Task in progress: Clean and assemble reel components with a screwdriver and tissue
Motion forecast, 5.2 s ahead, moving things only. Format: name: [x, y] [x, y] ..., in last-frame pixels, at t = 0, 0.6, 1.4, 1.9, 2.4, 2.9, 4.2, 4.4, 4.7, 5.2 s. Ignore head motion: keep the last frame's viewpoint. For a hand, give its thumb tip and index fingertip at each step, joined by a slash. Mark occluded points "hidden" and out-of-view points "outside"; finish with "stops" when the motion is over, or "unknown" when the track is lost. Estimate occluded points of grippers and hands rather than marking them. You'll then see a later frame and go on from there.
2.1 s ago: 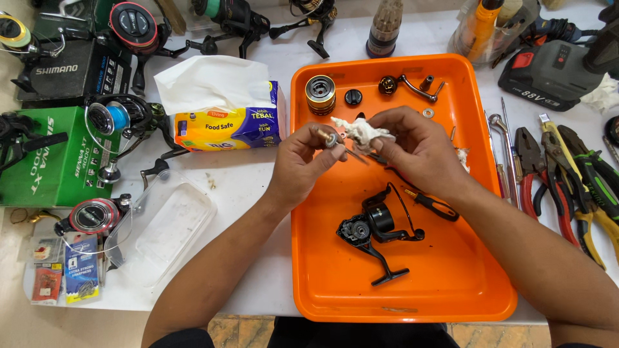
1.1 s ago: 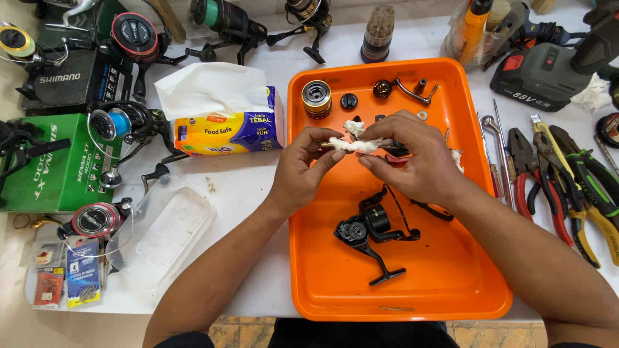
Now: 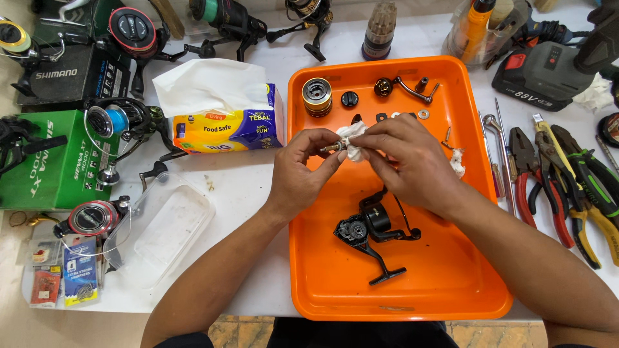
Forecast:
metal reel shaft with small gear: [348, 144] [365, 153] [368, 157] [371, 162] [357, 161] [342, 156] [342, 150] [343, 170] [349, 173] [339, 133]
crumpled white tissue: [353, 139] [355, 151] [355, 158] [356, 164] [359, 159] [354, 155] [371, 128] [369, 133] [372, 130] [389, 119]
left hand: [344, 154]/[336, 136] [343, 148]/[339, 143] [350, 153]/[345, 163] [348, 158]/[342, 170] [348, 156]/[339, 182] [344, 150]/[335, 182] [312, 139]/[317, 165] [320, 150]/[328, 175] [323, 153]/[329, 177] [309, 129]/[310, 158]
right hand: [364, 146]/[355, 141] [363, 152]/[364, 151] [363, 157]/[363, 157] [360, 161]/[360, 163] [363, 164]/[363, 169] [361, 160]/[362, 166] [376, 128]/[374, 120] [372, 136]/[372, 122] [379, 132]/[376, 123] [396, 115]/[396, 108]

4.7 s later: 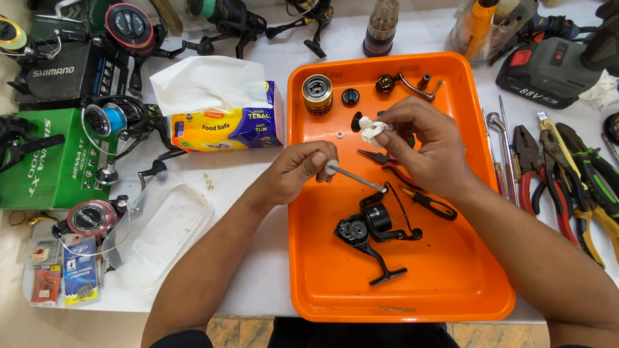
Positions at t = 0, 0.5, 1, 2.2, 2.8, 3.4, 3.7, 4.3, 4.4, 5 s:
metal reel shaft with small gear: [348, 175] [338, 133] [327, 122] [317, 132] [329, 149] stops
crumpled white tissue: [372, 130] [391, 118] [404, 114] [395, 116] [391, 118] [387, 122] [386, 120] [367, 192] [370, 196] [386, 216]
black spinning reel body: [370, 226] [370, 226] [370, 226] [370, 226] [370, 226] [377, 226] [373, 211] [341, 183] [344, 187] [306, 150]
left hand: [323, 152]/[329, 177] [309, 128]/[310, 157] [317, 125]/[310, 137] [322, 171]/[322, 160] [376, 194]/[347, 190] [383, 245]/[386, 175] [380, 235]/[382, 157] [350, 204]/[342, 128] [354, 205]/[339, 129] [321, 163]/[303, 108]
right hand: [379, 131]/[377, 122] [398, 114]/[397, 106] [410, 105]/[409, 97] [398, 113]/[394, 102] [392, 116]/[390, 106] [388, 121]/[384, 112] [388, 120]/[384, 112] [368, 184]/[369, 193] [368, 195]/[374, 201] [380, 130]/[373, 127]

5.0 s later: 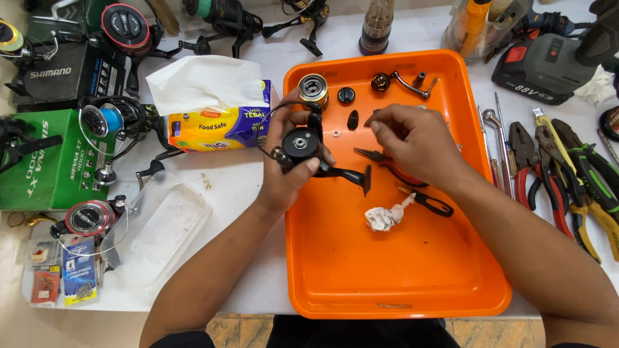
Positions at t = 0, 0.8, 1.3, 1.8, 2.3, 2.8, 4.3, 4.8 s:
black spinning reel body: [303, 148] [302, 140] [308, 145] [317, 157] [335, 177] [330, 170] stops
clear-handled screwdriver: [505, 142] [505, 142] [505, 142] [505, 139] [544, 92] [489, 89] [394, 167] [395, 166]
left hand: [318, 161]/[299, 106] [314, 156]/[304, 96] [319, 161]/[311, 96] [328, 173]/[320, 108] [339, 189]/[341, 127] [342, 182]/[337, 132] [339, 174]/[334, 133] [324, 161]/[334, 128]
right hand: [377, 128]/[369, 124] [499, 113]/[506, 116] [512, 136]/[520, 138] [494, 130]/[520, 132] [554, 65]/[557, 63] [488, 105]/[478, 65] [399, 166]/[391, 161] [397, 162]/[390, 162]

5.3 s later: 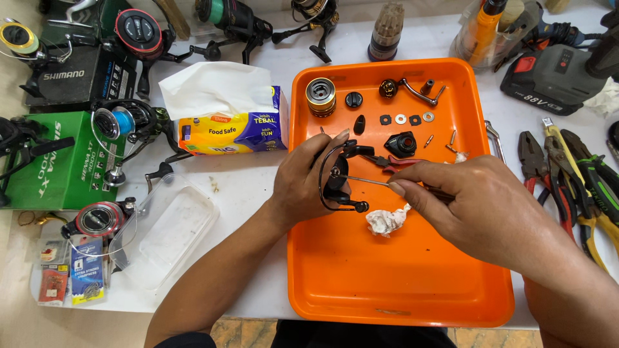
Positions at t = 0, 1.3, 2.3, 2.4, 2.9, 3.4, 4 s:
clear-handled screwdriver: [397, 186] [396, 192] [405, 173] stops
left hand: [337, 168]/[343, 137] [354, 192]/[351, 143] [339, 179]/[341, 141] stops
right hand: [401, 188]/[398, 178] [397, 183]/[417, 196] [417, 167]/[406, 148] [408, 173]/[404, 146] [411, 180]/[397, 153] [411, 173]/[405, 147] [411, 178]/[402, 149]

